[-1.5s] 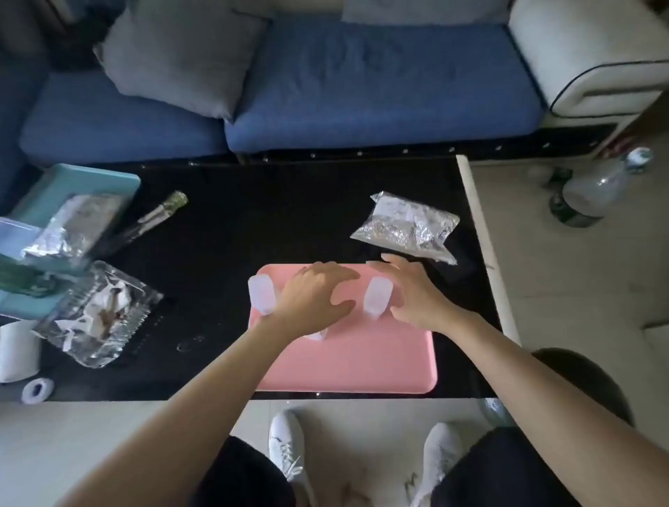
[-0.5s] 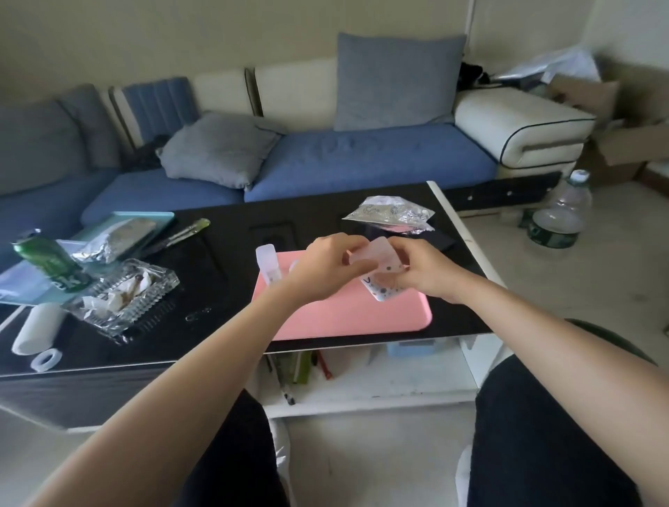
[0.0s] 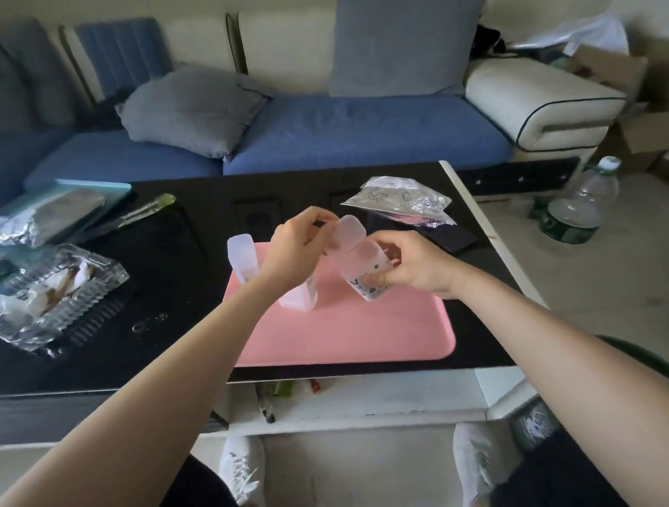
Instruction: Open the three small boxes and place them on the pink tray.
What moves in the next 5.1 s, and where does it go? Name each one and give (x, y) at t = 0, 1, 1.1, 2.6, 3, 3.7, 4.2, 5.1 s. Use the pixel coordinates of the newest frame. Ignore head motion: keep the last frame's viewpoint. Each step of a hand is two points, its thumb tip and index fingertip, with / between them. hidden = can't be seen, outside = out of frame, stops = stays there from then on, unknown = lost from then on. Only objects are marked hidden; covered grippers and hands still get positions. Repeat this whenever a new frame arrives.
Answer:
small translucent flip-lid box with colored dots: (365, 268) (309, 251) stops
small translucent flip-lid box with dotted label: (299, 294) (314, 255) (318, 245) (316, 259) (299, 251) (290, 254) (297, 257) (309, 262)
small translucent flip-lid box with teal label: (244, 259) (244, 259) (244, 259) (244, 259) (250, 266) (327, 274) (336, 274) (277, 249)
left hand: (331, 225)/(336, 226) (309, 248)/(299, 238) (308, 240)/(299, 237) (267, 240)/(272, 229) (259, 271)/(247, 233) (303, 289)/(317, 246) (330, 276)/(323, 272) (274, 240)/(286, 248)
right hand: (364, 283)/(359, 251) (367, 243)/(373, 223) (367, 251)/(363, 228) (340, 262)/(336, 253) (329, 256)/(312, 250) (323, 279)/(316, 269) (330, 289)/(326, 260) (323, 273)/(318, 256)

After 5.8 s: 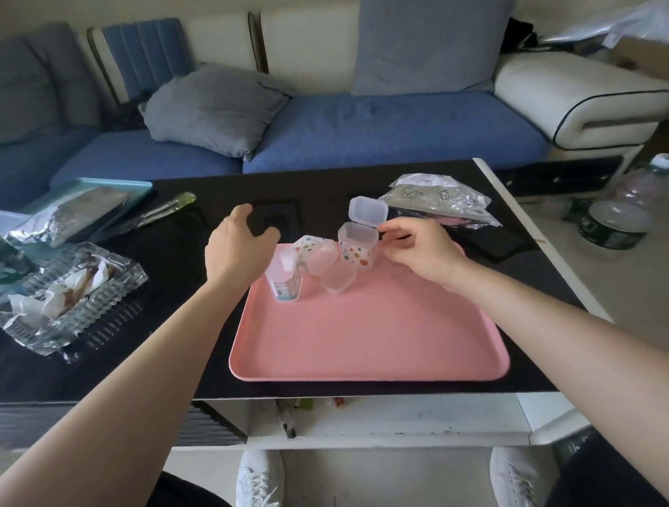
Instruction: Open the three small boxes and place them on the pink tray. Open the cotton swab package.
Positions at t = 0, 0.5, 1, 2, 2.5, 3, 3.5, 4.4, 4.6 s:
silver foil cotton swab package: (438, 200) (438, 200) (455, 210) (452, 217) (451, 213) (457, 217) (462, 226) (491, 213) (494, 214)
left hand: (271, 229)/(250, 205) (404, 248)/(409, 244) (416, 224)/(405, 203) (454, 230)/(457, 230) (488, 242)/(476, 237) (388, 210)/(385, 207) (421, 213)/(409, 203) (462, 164)/(477, 173) (466, 163)/(480, 174)
right hand: (387, 250)/(378, 229) (471, 218)/(468, 219) (505, 206)/(502, 203) (486, 244)/(487, 233) (483, 248)/(490, 239) (529, 223)/(540, 223) (497, 237)/(506, 229) (518, 213)/(473, 249) (506, 221)/(474, 247)

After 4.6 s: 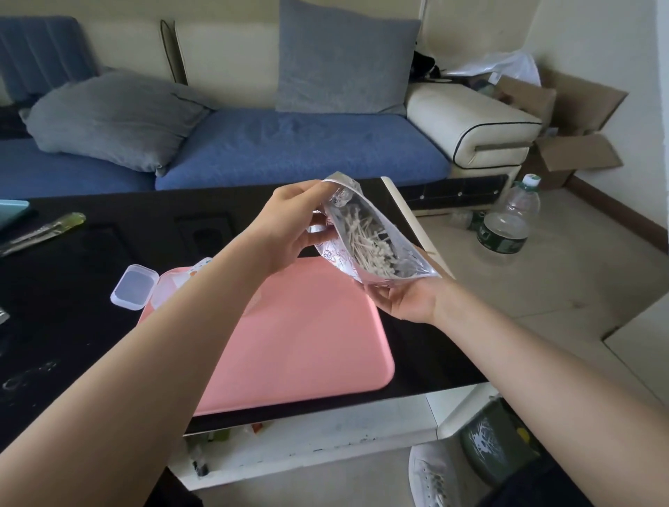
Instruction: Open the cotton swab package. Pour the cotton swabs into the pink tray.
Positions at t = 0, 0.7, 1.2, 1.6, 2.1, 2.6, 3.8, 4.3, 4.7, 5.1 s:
small translucent flip-lid box with dotted label: (202, 267) (202, 267) (243, 288) (270, 293) (286, 295) (283, 292) (289, 286) (290, 291) (291, 294) (290, 298)
silver foil cotton swab package: (368, 234) (339, 216) (328, 219) (345, 202) (340, 205) (336, 194) (322, 174) (316, 184) (317, 175) (314, 190)
left hand: (337, 188)/(350, 198) (225, 244)/(225, 227) (241, 310)/(248, 267) (301, 296)/(276, 273) (296, 300)/(285, 283) (292, 298)/(284, 278) (254, 223)/(231, 201) (293, 300)/(288, 284) (290, 305)/(280, 259) (292, 308)/(267, 261)
right hand: (383, 239)/(360, 264) (358, 217)/(340, 225) (351, 215)/(335, 221) (350, 212)/(341, 201) (341, 227)/(333, 209) (345, 219)/(334, 200) (332, 204)/(320, 189) (333, 211)/(319, 194) stops

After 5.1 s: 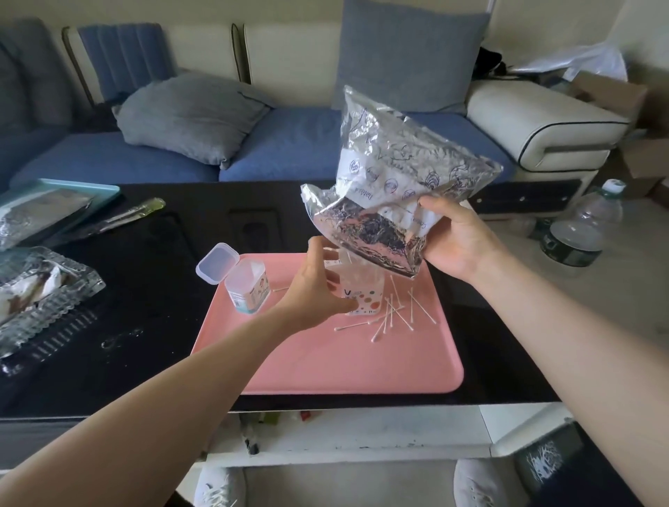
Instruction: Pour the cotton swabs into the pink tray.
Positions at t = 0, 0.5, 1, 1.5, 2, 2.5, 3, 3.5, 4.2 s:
small translucent flip-lid box with dotted label: (362, 290) (357, 287) (358, 289) (352, 285) (343, 282) stops
silver foil cotton swab package: (393, 183) (392, 189) (395, 181) (388, 202) (390, 201) (408, 178) (403, 186) (414, 177) (426, 170)
left hand: (358, 301)/(337, 252) (356, 299)/(334, 244) (354, 300)/(337, 244) (345, 296)/(336, 248) (351, 275)/(341, 249) (356, 266)/(342, 253) (357, 284)/(329, 239) (351, 282)/(333, 255) (340, 285)/(323, 250)
right hand: (414, 203)/(400, 190) (428, 185)/(405, 186) (428, 177)/(408, 181) (384, 239)/(380, 222) (386, 243)/(387, 218) (400, 214)/(391, 204) (416, 198)/(392, 197) (428, 191)/(400, 190) (437, 186)/(416, 187)

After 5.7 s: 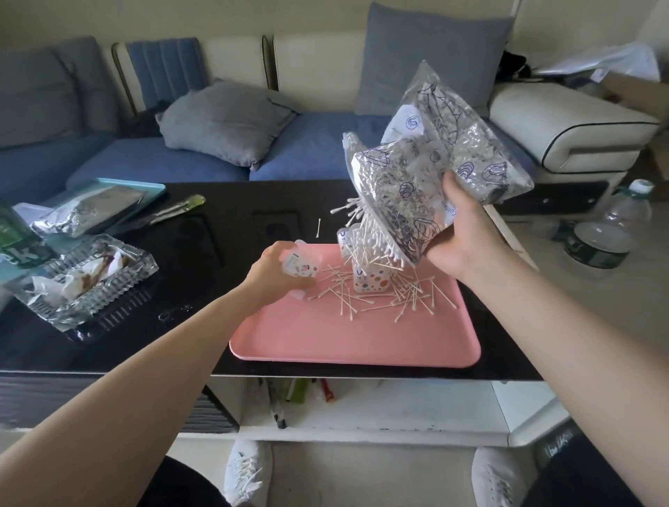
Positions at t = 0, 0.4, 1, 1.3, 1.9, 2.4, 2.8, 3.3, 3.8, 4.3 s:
small translucent flip-lid box with teal label: (300, 263) (302, 248) (303, 253) (303, 251) (304, 247) (303, 244) (303, 251) (307, 252) (304, 256) (304, 257)
silver foil cotton swab package: (429, 164) (380, 159) (355, 157) (355, 156) (345, 167) (364, 162) (369, 156) (355, 165) (379, 149) (363, 158)
left hand: (316, 282)/(296, 247) (315, 273)/(299, 223) (315, 280)/(302, 223) (316, 277)/(299, 220) (320, 270)/(302, 234) (318, 267)/(301, 221) (317, 276)/(301, 223) (322, 277)/(304, 223) (316, 283)/(301, 232) (320, 278)/(302, 237)
right hand: (441, 170)/(419, 175) (387, 163)/(392, 183) (380, 150)/(384, 181) (380, 157)/(385, 182) (344, 176)/(360, 188) (354, 213)/(357, 184) (358, 208)/(362, 189) (342, 230)/(347, 196) (360, 211)/(374, 192) (353, 221)/(359, 197)

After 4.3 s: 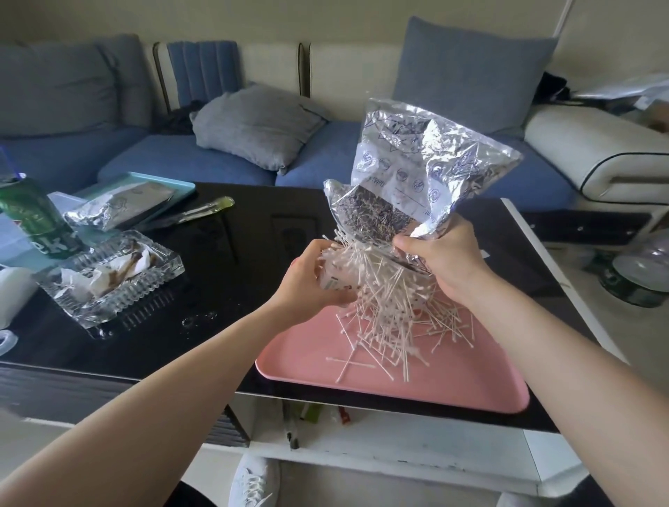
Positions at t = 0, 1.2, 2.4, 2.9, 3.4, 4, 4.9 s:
small translucent flip-lid box with colored dots: hidden hidden hidden hidden hidden (413, 199) (452, 265)
small translucent flip-lid box with teal label: (339, 274) (333, 290) (354, 294) (366, 280) stops
silver foil cotton swab package: (415, 178) (449, 165) (502, 186) (505, 184) (518, 185) (563, 175) (525, 147)
left hand: (355, 299)/(339, 253) (340, 302)/(330, 255) (339, 296)/(326, 289) (368, 238)/(359, 242) (376, 255)/(382, 257) (401, 213)/(398, 205) (452, 274)/(432, 236)
right hand: (397, 242)/(407, 217) (402, 220)/(431, 213) (446, 224)/(453, 219) (455, 221)/(456, 221) (464, 220)/(466, 219) (505, 211)/(498, 206) (476, 216)/(480, 200)

